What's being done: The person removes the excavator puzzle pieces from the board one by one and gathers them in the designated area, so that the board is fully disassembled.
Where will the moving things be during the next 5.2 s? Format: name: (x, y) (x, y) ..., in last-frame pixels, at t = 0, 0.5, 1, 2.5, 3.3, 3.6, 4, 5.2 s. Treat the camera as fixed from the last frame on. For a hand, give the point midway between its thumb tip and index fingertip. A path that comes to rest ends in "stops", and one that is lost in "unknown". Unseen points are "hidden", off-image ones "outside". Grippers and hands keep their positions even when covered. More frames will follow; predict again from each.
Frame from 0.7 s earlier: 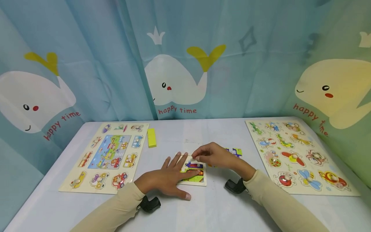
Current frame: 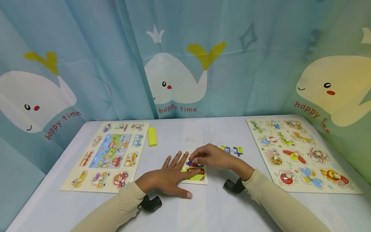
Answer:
purple and red center jigsaw piece: (191, 164) (190, 163) (190, 162) (199, 156) (207, 158) (215, 159) (224, 162) (226, 164)
right hand: (200, 160) (200, 159) (199, 159) (205, 152) (214, 152) (223, 154) (230, 156) (233, 153)

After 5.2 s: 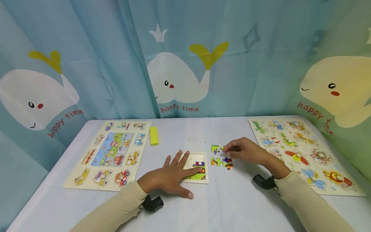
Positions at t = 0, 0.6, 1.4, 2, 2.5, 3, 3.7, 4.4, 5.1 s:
red and blue striped jigsaw piece: (200, 164) (200, 164) (200, 164) (200, 164) (200, 164) (199, 164) (199, 161) (213, 160) (233, 162)
left hand: (205, 182) (211, 187) (209, 189) unknown
right hand: (235, 153) (224, 153) (210, 158) (209, 161) (208, 162) (207, 164) (208, 159) (221, 159) (242, 159)

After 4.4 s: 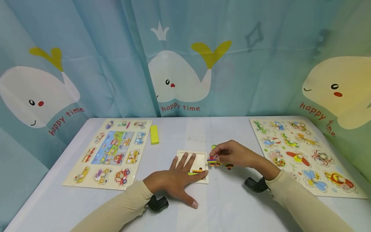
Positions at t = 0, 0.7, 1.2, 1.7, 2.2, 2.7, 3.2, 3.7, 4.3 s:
red and blue striped jigsaw piece: (213, 160) (233, 162) (240, 163) stops
right hand: (222, 159) (242, 159) (248, 161) (249, 159) (240, 153) (223, 155) (210, 156) (197, 160) (191, 166)

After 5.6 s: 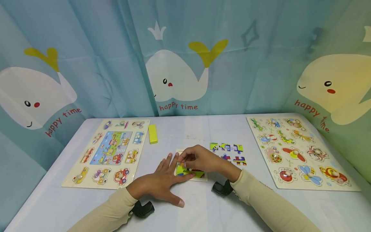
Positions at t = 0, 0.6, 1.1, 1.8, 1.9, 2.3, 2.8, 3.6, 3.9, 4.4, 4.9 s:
green and blue corner jigsaw piece: (181, 171) (182, 170) (182, 169) (186, 166) (186, 165) (194, 162) (203, 162) (215, 171) stops
right hand: (188, 164) (190, 167) (189, 165) (192, 159) (193, 158) (199, 155) (209, 156) (220, 166) (221, 169) (223, 166) (222, 162)

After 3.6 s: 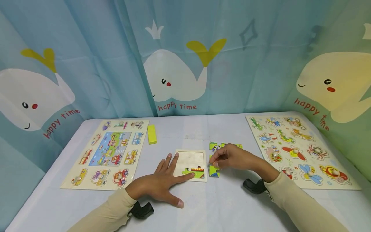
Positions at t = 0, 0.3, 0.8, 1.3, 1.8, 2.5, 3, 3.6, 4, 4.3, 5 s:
lime green edge jigsaw piece: (189, 171) (189, 171) (189, 171) (189, 171) (189, 171) (189, 171) (189, 171) (190, 172) (191, 171) (191, 171) (196, 165)
right hand: (220, 166) (221, 169) (222, 166) (221, 162) (219, 159) (201, 162) (197, 165) (197, 166) (197, 168) (197, 168) (202, 161)

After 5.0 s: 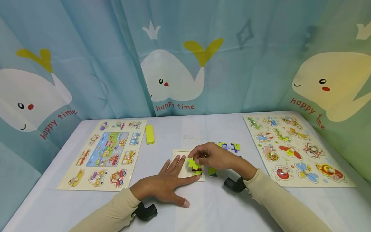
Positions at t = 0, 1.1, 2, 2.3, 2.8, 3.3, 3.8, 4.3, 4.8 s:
lime green edge jigsaw piece: (194, 164) (201, 163) (225, 171) (226, 174) stops
right hand: (200, 161) (206, 160) (229, 167) (230, 170) (232, 167) (223, 161) (209, 163) (204, 165) (203, 165)

